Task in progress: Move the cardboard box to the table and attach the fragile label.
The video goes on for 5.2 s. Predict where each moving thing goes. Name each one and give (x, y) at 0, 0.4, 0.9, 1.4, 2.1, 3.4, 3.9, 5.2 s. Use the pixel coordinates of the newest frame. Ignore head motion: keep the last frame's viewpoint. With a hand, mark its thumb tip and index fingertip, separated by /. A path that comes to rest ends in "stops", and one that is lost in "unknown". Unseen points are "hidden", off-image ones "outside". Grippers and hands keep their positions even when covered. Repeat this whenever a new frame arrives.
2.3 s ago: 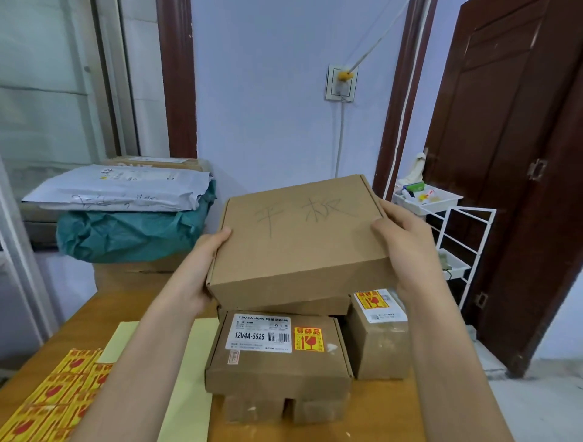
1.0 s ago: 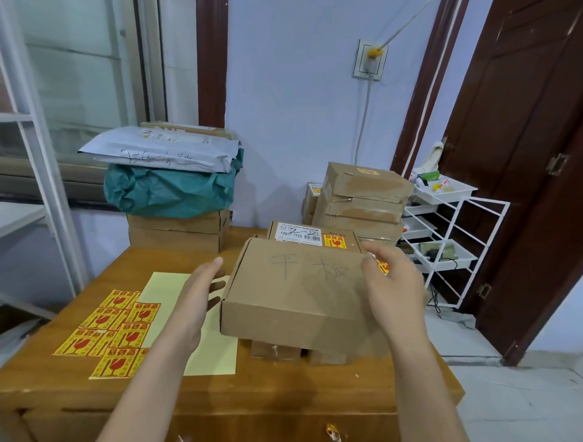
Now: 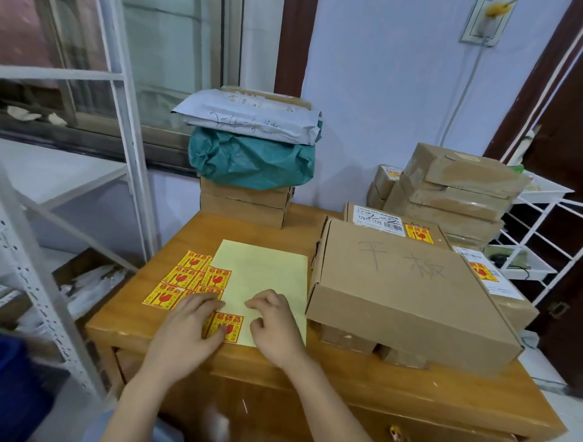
yellow and red fragile sticker: (206, 323) (206, 323) (206, 323) (206, 323) (206, 323) (207, 322) (221, 303) (422, 250)
left hand: (227, 324)/(227, 302) (227, 329)/(229, 312) (228, 325)/(223, 297) (229, 326)/(226, 302) (228, 325)/(224, 303) (208, 306)/(215, 302) (208, 287)/(229, 289) (401, 231)/(390, 243)
right hand: (254, 313)/(243, 297) (249, 319)/(237, 309) (224, 328)/(237, 296) (225, 328)/(234, 298) (229, 324)/(234, 300) (229, 326)/(236, 299) (229, 306)/(228, 286) (424, 241)/(429, 251)

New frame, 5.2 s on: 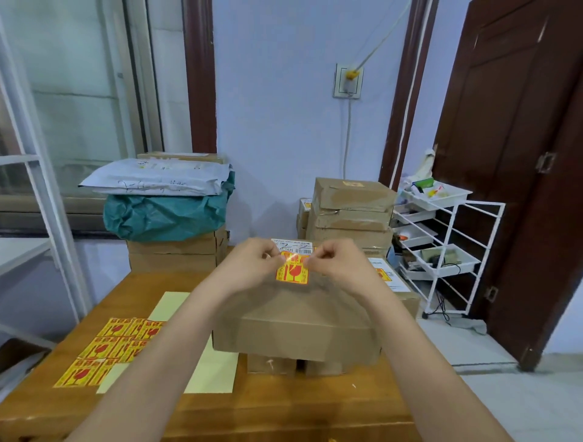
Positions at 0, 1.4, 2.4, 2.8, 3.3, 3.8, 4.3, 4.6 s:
large flat cardboard box with handwritten characters: (296, 310) (296, 310) (296, 310) (296, 310) (301, 308) (292, 246) (294, 169) (288, 148)
yellow and red fragile sticker: (292, 269) (296, 288) (294, 290) (252, 171) stops
left hand: (285, 256)/(280, 268) (291, 265)/(276, 256) (286, 289)/(275, 270) (240, 260)/(242, 240) (242, 270)/(236, 274) (223, 231)/(234, 223) (240, 185)/(245, 185) (252, 178)/(259, 185)
right hand: (304, 261)/(309, 268) (305, 270)/(315, 270) (306, 289)/(307, 272) (356, 279)/(341, 266) (360, 294)/(358, 308) (361, 244)/(367, 214) (338, 149)/(348, 129) (317, 127)/(309, 116)

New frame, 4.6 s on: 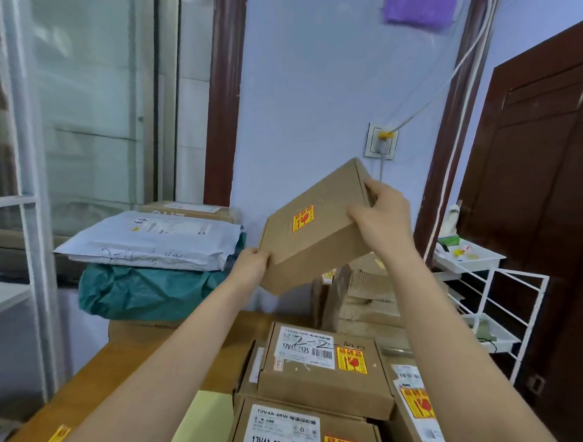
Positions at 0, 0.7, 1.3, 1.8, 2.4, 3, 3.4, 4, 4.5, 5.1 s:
large flat cardboard box with handwritten characters: (314, 226) (272, 272) (270, 290) (268, 293) (271, 284) (269, 302) (268, 304) (271, 309) (275, 314) (275, 314)
left hand: (266, 251)/(273, 260) (252, 285)/(237, 286) (268, 314)/(237, 290) (265, 315)/(245, 294) (263, 303)/(249, 280) (252, 315)/(247, 292) (242, 325)/(253, 307) (252, 331)/(256, 315) (262, 301)/(267, 305) (273, 337)/(266, 344)
right hand: (355, 206)/(346, 192) (289, 251)/(290, 253) (301, 279)/(307, 272) (299, 279)/(302, 277) (301, 280)/(303, 280) (294, 295)/(294, 296) (279, 325)/(280, 323) (271, 332)/(274, 332) (275, 292)/(273, 296) (386, 363)/(381, 374)

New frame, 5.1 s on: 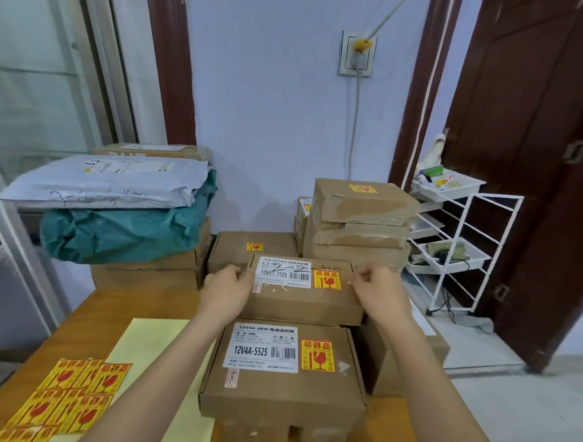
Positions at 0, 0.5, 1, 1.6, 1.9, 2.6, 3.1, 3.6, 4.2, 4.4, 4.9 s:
small adapter box marked 2-2: (302, 286) (283, 279) (246, 265) (247, 243) (250, 242) (251, 233) (250, 228) stops
small adapter box marked 4-4: (233, 294) (233, 294) (233, 294) (233, 294) (233, 294) (233, 294) (233, 294) (233, 294) (279, 297) (277, 296) (262, 281)
left hand: (249, 265)/(245, 272) (231, 270)/(231, 275) (195, 266)/(189, 265) (211, 243)/(202, 241) (224, 240)/(208, 239) (242, 239)/(214, 232) (239, 230)/(215, 220) (228, 260)/(225, 259) (236, 280)/(231, 282) (239, 282)/(243, 285) (213, 264)/(216, 264)
right hand: (357, 277)/(353, 287) (332, 275)/(327, 272) (295, 255)/(294, 244) (280, 248)/(277, 236) (277, 245)/(275, 235) (277, 242)/(278, 226) (268, 238)/(271, 222) (287, 243)/(287, 237) (314, 300)/(315, 298) (313, 299)/(314, 296) (307, 281)/(304, 266)

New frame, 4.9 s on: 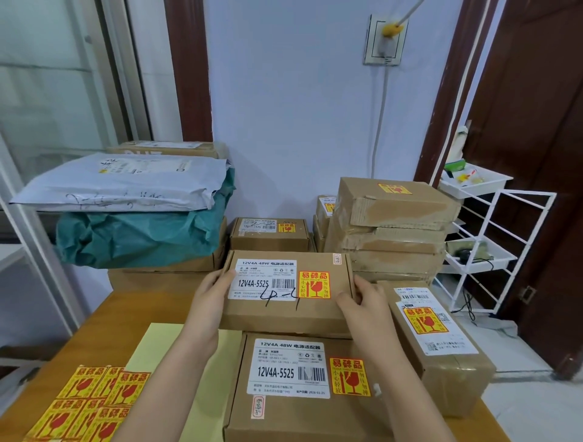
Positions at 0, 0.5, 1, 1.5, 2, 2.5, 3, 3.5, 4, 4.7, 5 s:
small adapter box marked 4-4: (287, 290) (265, 266) (268, 236) (268, 212) stops
small adapter box marked 2-3: hidden (293, 316) (293, 316) (293, 316) (293, 316) (293, 316) (293, 316) (295, 311) (274, 306) (273, 268) (267, 244)
left hand: (234, 270)/(237, 270) (226, 260)/(223, 269) (242, 242)/(239, 258) (246, 219)/(229, 213) (253, 223)/(236, 207) (262, 236)/(255, 210) (249, 270)/(255, 274) (260, 302)/(259, 303) (230, 295)/(224, 289) (227, 267)/(224, 275) (231, 246)/(226, 254)
right hand: (336, 291)/(332, 275) (302, 253)/(319, 225) (296, 211)/(307, 187) (300, 207)/(313, 193) (293, 216)/(303, 208) (292, 231)/(290, 215) (303, 250)/(293, 250) (335, 313)/(338, 325) (313, 300)/(313, 313) (310, 254)/(319, 231) (300, 222)/(311, 199)

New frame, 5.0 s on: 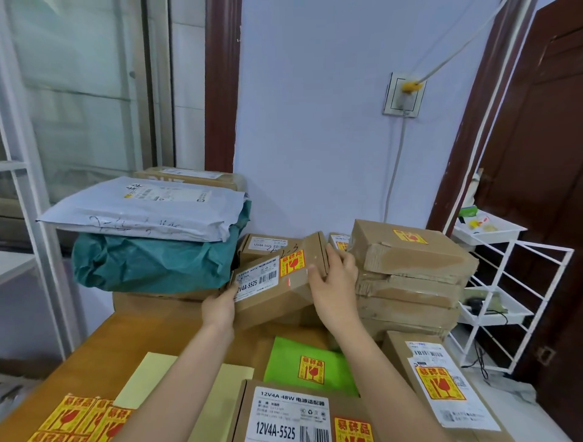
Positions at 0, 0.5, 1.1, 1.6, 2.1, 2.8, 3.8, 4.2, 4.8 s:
small adapter box marked 2-3: (276, 280) (287, 243) (282, 239) (281, 238) (283, 242) stops
small adapter box with 12V4A-5525 label and white scuff: (305, 417) (305, 417) (305, 417) (305, 417) (305, 417) outside (302, 437) (302, 402) (296, 310)
left hand: (239, 279)/(233, 286) (252, 255)/(248, 256) (274, 245)/(247, 224) (263, 264)/(247, 233) (247, 308)/(247, 297) (247, 390)/(246, 374) (242, 408)/(238, 408) (234, 384)/(237, 376) (236, 314)/(243, 305)
right hand: (313, 263)/(325, 240) (324, 227)/(331, 209) (311, 241)/(318, 231) (300, 253)/(304, 243) (313, 289)/(304, 287) (359, 397)/(349, 384) (371, 436)/(378, 411) (362, 410)/(369, 369) (347, 302)/(359, 293)

